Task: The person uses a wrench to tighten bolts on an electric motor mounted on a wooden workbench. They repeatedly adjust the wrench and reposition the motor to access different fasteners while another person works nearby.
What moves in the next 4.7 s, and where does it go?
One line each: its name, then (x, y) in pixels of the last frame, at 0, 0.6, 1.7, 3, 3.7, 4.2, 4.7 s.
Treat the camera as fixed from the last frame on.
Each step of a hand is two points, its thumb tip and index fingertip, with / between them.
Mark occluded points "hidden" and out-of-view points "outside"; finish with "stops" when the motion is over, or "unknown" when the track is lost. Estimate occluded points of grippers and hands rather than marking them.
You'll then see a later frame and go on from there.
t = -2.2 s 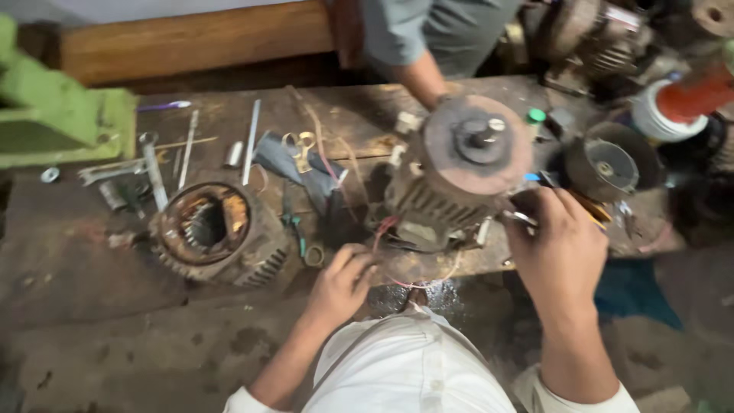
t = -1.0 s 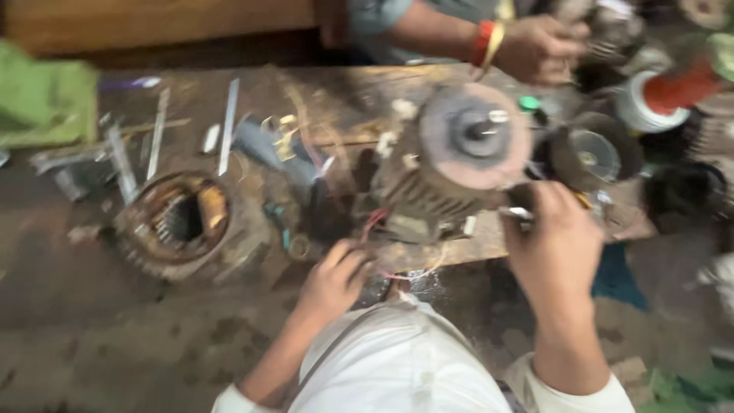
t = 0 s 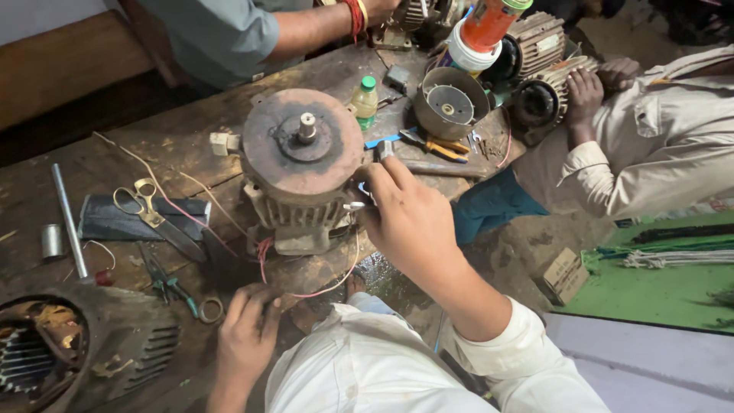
small silver open-end wrench: (357, 205) (355, 208) (354, 203) (486, 142) (490, 137) stops
left hand: (278, 301)/(273, 290) (280, 306)/(276, 294) (289, 306)/(289, 295) (313, 287)/(304, 276) (346, 263)/(336, 256) (356, 87)/(304, 70) (342, 87)/(310, 86)
right hand: (359, 208)/(370, 178) (363, 211)/(368, 178) (361, 202)/(368, 176) (490, 155)/(504, 153) (472, 135)/(478, 126) (422, 165)/(426, 148) (433, 170)/(425, 159)

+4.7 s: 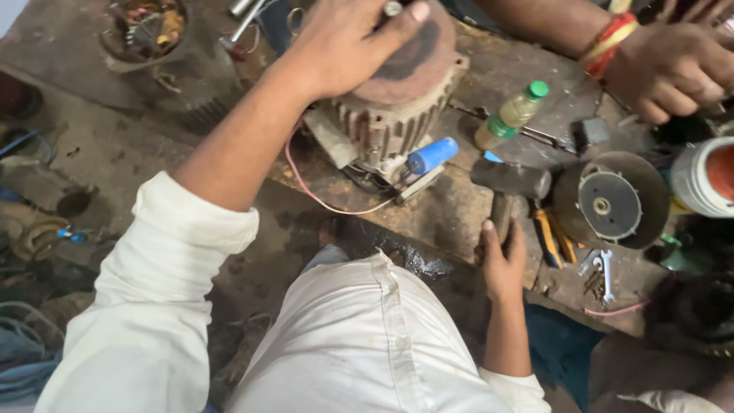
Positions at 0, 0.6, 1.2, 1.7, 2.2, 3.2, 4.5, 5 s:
small silver open-end wrench: (606, 275) (606, 275) (606, 275) (606, 275) (603, 271) (565, 236) (356, 202) (364, 202)
wooden-handled hammer: (501, 218) (504, 266) (502, 248) (494, 259) (486, 260) stops
left hand: (421, 14)/(410, 1) (270, 109)/(269, 98) (309, 114)/(301, 104) (295, 118)/(289, 128) (269, 142)/(271, 140) (402, 38)/(397, 9) (366, 23)/(364, 5) (367, 17)/(364, 2)
right hand: (491, 228)/(502, 217) (495, 277)/(509, 245) (484, 243)/(504, 227) (482, 252)/(502, 241) (610, 272)/(630, 275) (558, 243)/(576, 245) (361, 197)/(365, 183) (371, 189)/(369, 182)

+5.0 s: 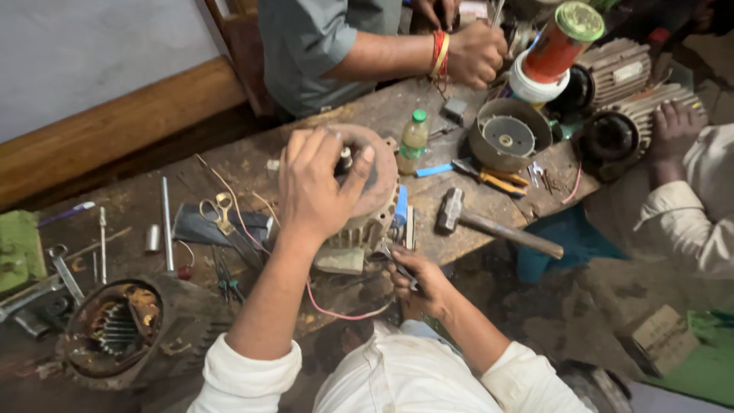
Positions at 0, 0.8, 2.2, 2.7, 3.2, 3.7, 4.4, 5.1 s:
small silver open-end wrench: (400, 267) (396, 260) (399, 246) (402, 244) (400, 242) (404, 246) (385, 267) (374, 276)
left hand: (373, 153)/(351, 148) (371, 151)/(349, 148) (368, 145)/(349, 149) (395, 167)/(367, 147) (408, 190)/(381, 158) (402, 182)/(368, 151) (400, 182)/(357, 149) (395, 236)/(373, 226)
right hand: (397, 255)/(390, 252) (398, 253)/(388, 251) (387, 239)/(391, 246) (388, 240)/(386, 247) (388, 257)/(385, 257) (394, 258)/(398, 253) (364, 265)/(366, 268) (367, 276)/(361, 278)

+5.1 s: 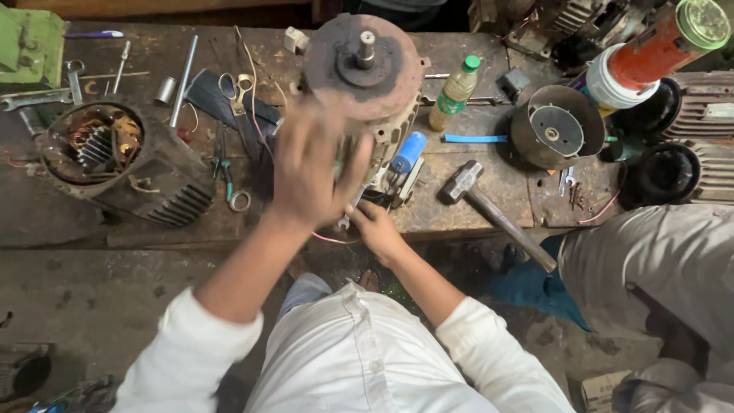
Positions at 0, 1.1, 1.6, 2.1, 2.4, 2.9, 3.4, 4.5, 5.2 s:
small silver open-end wrench: (352, 208) (392, 180) (387, 201) (344, 205) (375, 205) (387, 186) (370, 212) (339, 242) (390, 181)
left hand: (373, 150)/(355, 131) (363, 188)/(371, 180) (359, 187)/(366, 183) (358, 185)/(356, 182) (360, 184)/(364, 180) (361, 186)/(364, 179) (361, 185)/(362, 179) (354, 186)/(356, 183) (363, 179)/(367, 175)
right hand: (346, 206)/(340, 206) (395, 180)/(387, 184) (379, 197)/(373, 200) (346, 200)/(339, 199) (372, 204)/(368, 204) (387, 183)/(384, 187) (364, 197)/(367, 200) (342, 220)/(339, 214) (388, 177)/(385, 182)

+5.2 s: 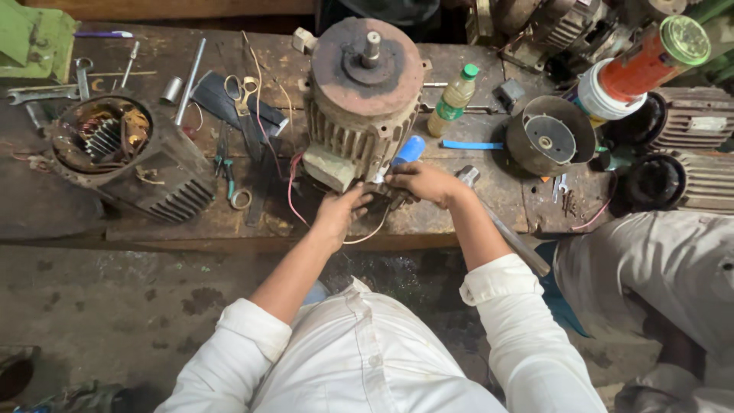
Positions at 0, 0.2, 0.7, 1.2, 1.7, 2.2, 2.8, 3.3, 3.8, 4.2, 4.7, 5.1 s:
small silver open-end wrench: (390, 184) (391, 181) (344, 216) (405, 258) (395, 251) (382, 209) (381, 198) (359, 211) (382, 208) (394, 200) (350, 211) (371, 210)
left hand: (364, 180)/(368, 176) (362, 179)/(368, 177) (352, 184)/(355, 182) (364, 179)/(372, 176) (362, 183)/(366, 178) (322, 216)/(334, 211) (273, 231)/(284, 227) (280, 224)/(290, 221) (273, 221)/(282, 216) (264, 221)/(274, 216) (283, 222)/(291, 219) (279, 223)/(288, 218)
right hand: (387, 179)/(384, 184) (383, 179)/(382, 187) (348, 202)/(350, 198) (401, 247)/(397, 253) (391, 247)/(392, 242) (376, 193)/(371, 187) (379, 192)/(376, 187) (358, 209)/(360, 199) (378, 197)/(376, 190) (388, 189)/(381, 187) (357, 201)/(363, 187) (371, 189)/(372, 185)

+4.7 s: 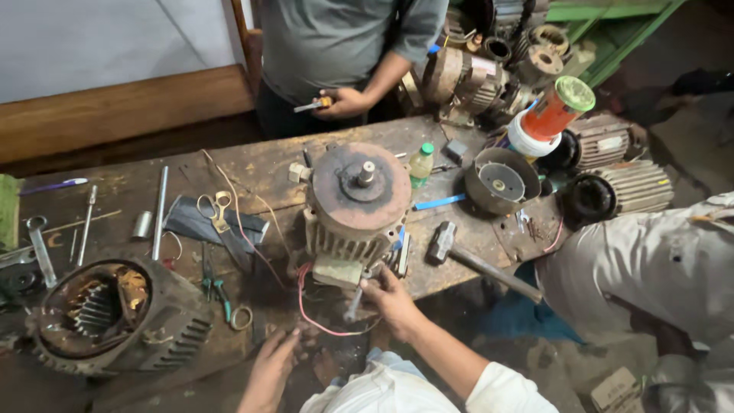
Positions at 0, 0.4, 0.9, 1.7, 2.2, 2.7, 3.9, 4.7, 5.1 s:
small silver open-end wrench: (358, 297) (378, 292) (395, 273) (386, 272) (374, 299) (354, 301) (391, 273) (345, 302) (378, 298)
left hand: (296, 330)/(301, 322) (292, 331)/(297, 322) (283, 339)/(290, 330) (275, 351)/(283, 342) (290, 334)/(299, 326) (284, 334)/(291, 322) (276, 354)/(283, 346) (280, 348)/(288, 341) (276, 353)/(283, 346)
right hand: (362, 286)/(363, 271) (374, 272)/(371, 266) (383, 264)/(376, 266) (378, 269)/(372, 273) (368, 281)/(367, 275) (356, 291)/(353, 279) (380, 269)/(372, 271) (350, 292)/(345, 288) (372, 285)/(378, 273)

